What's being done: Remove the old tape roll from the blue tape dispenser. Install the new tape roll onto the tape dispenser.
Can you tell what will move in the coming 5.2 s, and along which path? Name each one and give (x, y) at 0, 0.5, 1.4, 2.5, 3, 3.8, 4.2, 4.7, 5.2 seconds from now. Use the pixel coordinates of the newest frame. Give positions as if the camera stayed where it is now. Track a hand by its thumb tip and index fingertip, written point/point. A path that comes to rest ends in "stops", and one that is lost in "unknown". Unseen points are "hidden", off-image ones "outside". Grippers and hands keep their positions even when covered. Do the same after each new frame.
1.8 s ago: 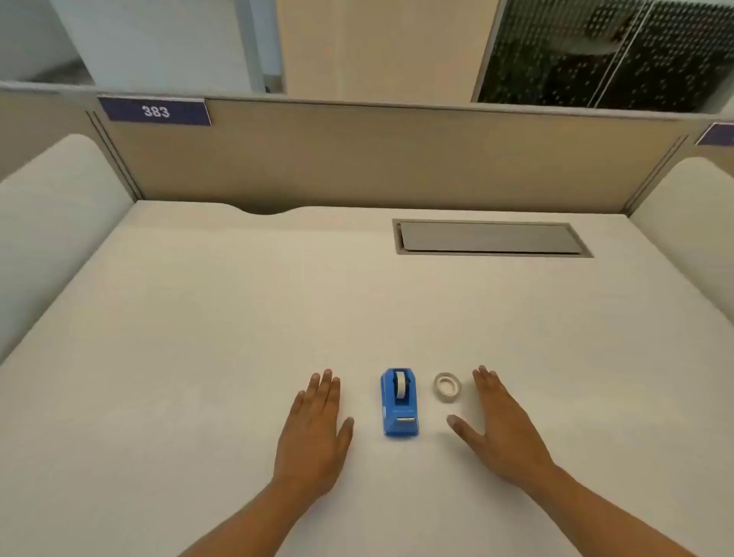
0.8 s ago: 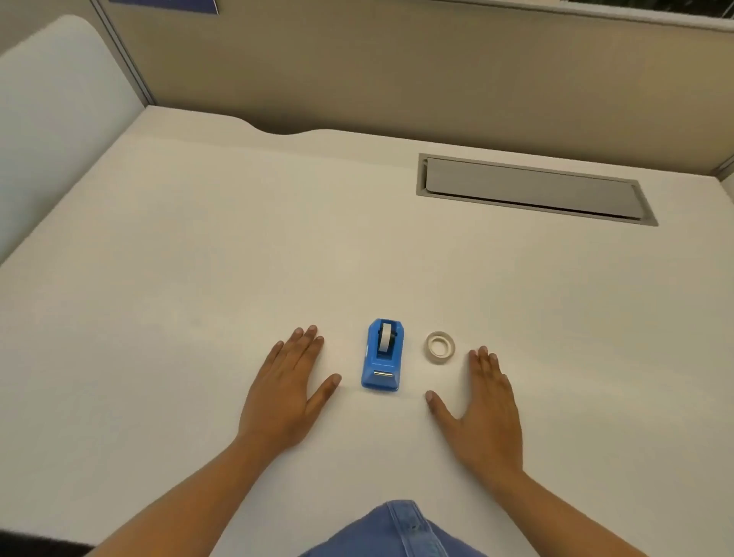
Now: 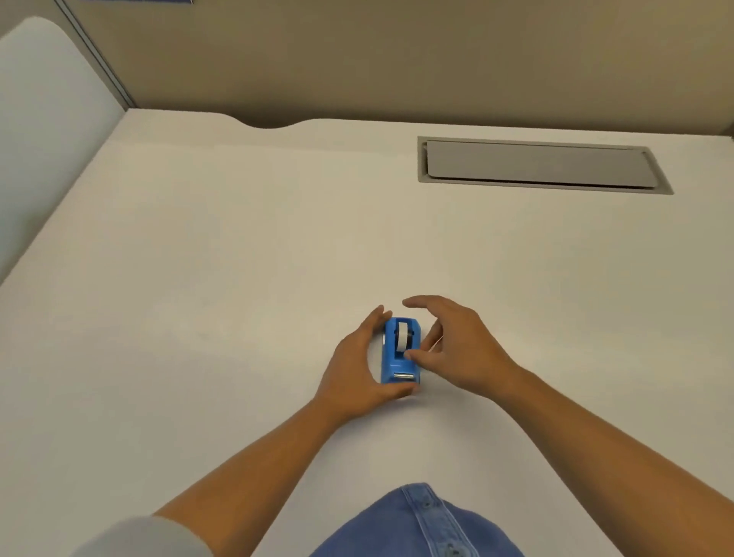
thin white tape roll: (403, 335) (404, 337) (404, 334) (395, 316) (412, 335) (413, 405) (416, 407) (418, 394) (421, 381)
black tape spindle: (404, 336) (408, 338) (407, 336) (397, 319) (410, 337) (406, 397) (410, 399) (406, 392) (407, 382)
left hand: (422, 387)/(387, 309) (418, 384)/(386, 309) (425, 383)/(400, 319) (426, 384)/(401, 323) (414, 375)/(380, 309) (399, 412)/(411, 383) (406, 413)/(413, 386) (412, 407)/(405, 379) (404, 395)/(403, 367)
right hand: (409, 354)/(404, 301) (398, 353)/(393, 317) (402, 342)/(391, 333) (394, 327)/(383, 318) (410, 348)/(397, 337) (395, 438)/(398, 375) (402, 439)/(409, 376) (411, 426)/(411, 368) (416, 410)/(417, 357)

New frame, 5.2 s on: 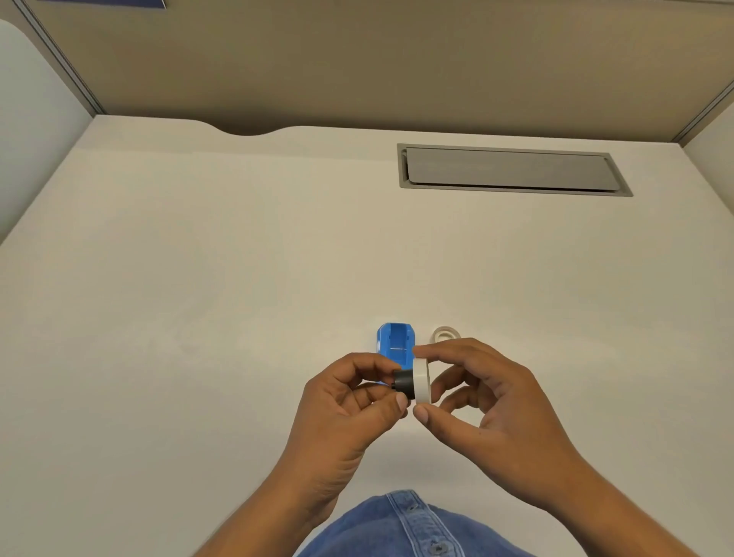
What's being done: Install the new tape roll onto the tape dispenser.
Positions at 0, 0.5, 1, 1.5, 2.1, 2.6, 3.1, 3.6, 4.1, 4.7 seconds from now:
thin white tape roll: (421, 381) (483, 342) (490, 350) hidden hidden (492, 351) stops
full clear tape roll: (445, 338) (445, 338) (445, 338) (445, 338) (451, 335) (425, 400) (408, 411) (407, 401) (409, 385) (406, 337)
black tape spindle: (405, 384) (407, 384) (398, 389) (390, 393) (378, 395) (391, 395) (397, 395) (400, 393) (401, 382) (400, 340)
left hand: (402, 397)/(401, 370) (405, 402)/(403, 372) (397, 411)/(395, 381) (394, 416)/(387, 384) (382, 415)/(374, 384) (395, 410)/(388, 380) (407, 412)/(403, 375) (397, 411)/(393, 380) (394, 385)/(398, 375) (392, 337)/(397, 333)
right hand: (416, 410)/(415, 359) (472, 360)/(483, 327) (478, 365)/(488, 337) (452, 355)/(460, 316) (441, 349)/(445, 315) (417, 431)/(421, 363) (398, 439)/(402, 361) (419, 403)/(416, 384) (422, 381)/(415, 375) (414, 340)/(410, 337)

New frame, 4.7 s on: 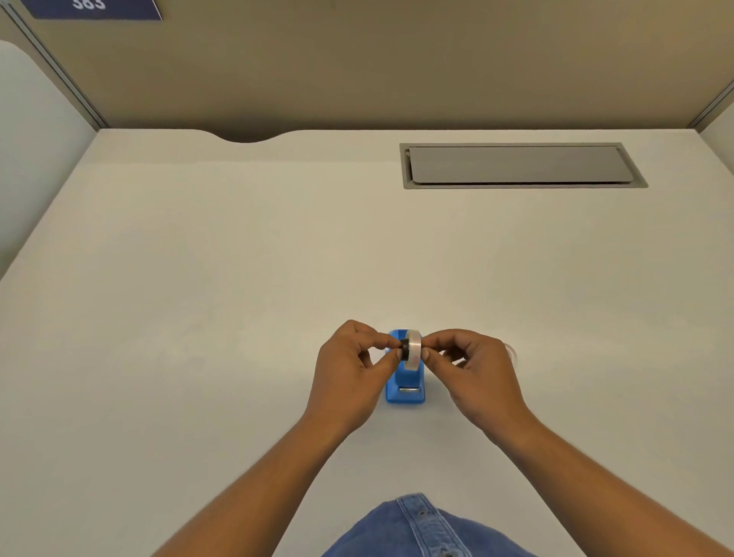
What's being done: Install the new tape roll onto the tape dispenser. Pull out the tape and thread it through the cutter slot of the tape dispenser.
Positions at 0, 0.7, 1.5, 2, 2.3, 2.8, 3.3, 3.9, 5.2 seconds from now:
left hand: (399, 347)/(404, 342) (397, 343)/(399, 337) (416, 392)/(403, 323) (419, 393)/(389, 314) (419, 395)/(388, 317) (416, 392)/(392, 321) (389, 352)/(400, 340) (377, 357)/(386, 359) (408, 343)/(405, 342)
right hand: (422, 349)/(418, 347) (420, 344)/(413, 340) (407, 359)/(404, 322) (403, 360)/(402, 325) (406, 363)/(401, 329) (405, 368)/(402, 328) (406, 360)/(397, 330) (408, 359)/(398, 338) (406, 357)/(409, 354)

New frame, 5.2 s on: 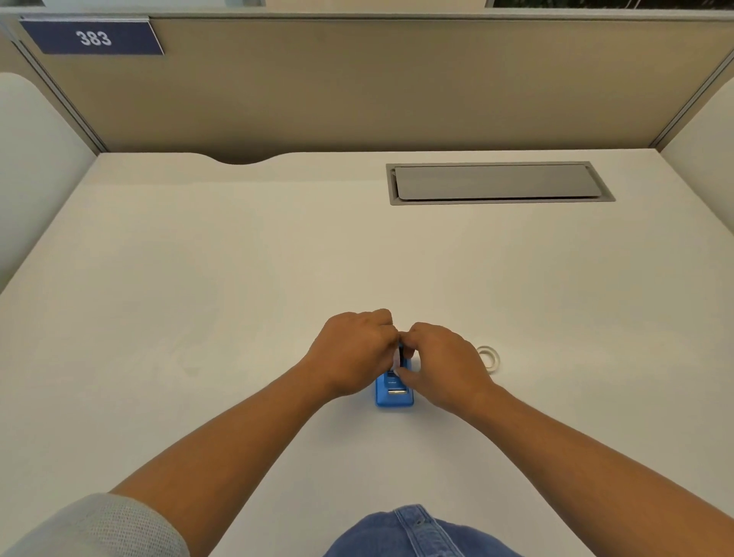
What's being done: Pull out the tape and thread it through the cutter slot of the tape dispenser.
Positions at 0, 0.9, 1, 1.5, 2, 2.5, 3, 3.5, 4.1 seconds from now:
left hand: (396, 345)/(393, 346) (392, 346)/(391, 329) (394, 377)/(390, 317) (394, 401)/(385, 320) stops
right hand: (394, 360)/(396, 356) (397, 344)/(395, 345) (400, 347)/(396, 349) (403, 368)/(398, 370) (400, 397)/(399, 398) (400, 428)/(404, 420) (402, 412)/(409, 414) (405, 407)/(415, 409) (399, 399)/(410, 385)

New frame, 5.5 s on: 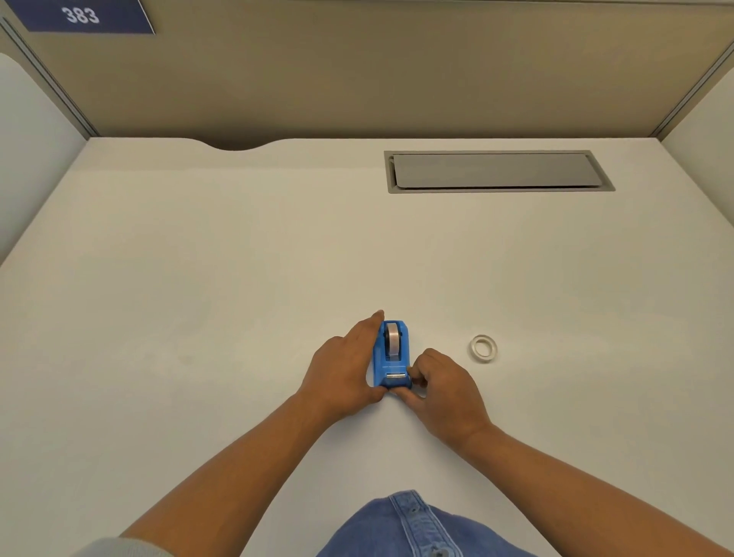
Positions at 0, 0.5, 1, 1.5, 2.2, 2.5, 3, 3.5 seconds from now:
left hand: (395, 385)/(379, 308) (409, 381)/(378, 305) (407, 384)/(380, 308) (409, 381)/(378, 307) (371, 351)/(343, 307) (356, 369)/(340, 325) (353, 371)/(341, 328) (353, 367)/(337, 323)
right hand: (391, 390)/(415, 383) (404, 395)/(416, 388) (409, 395)/(417, 391) (408, 396)/(412, 383) (422, 384)/(423, 361) (423, 381)/(423, 342) (432, 380)/(425, 340) (436, 372)/(430, 329)

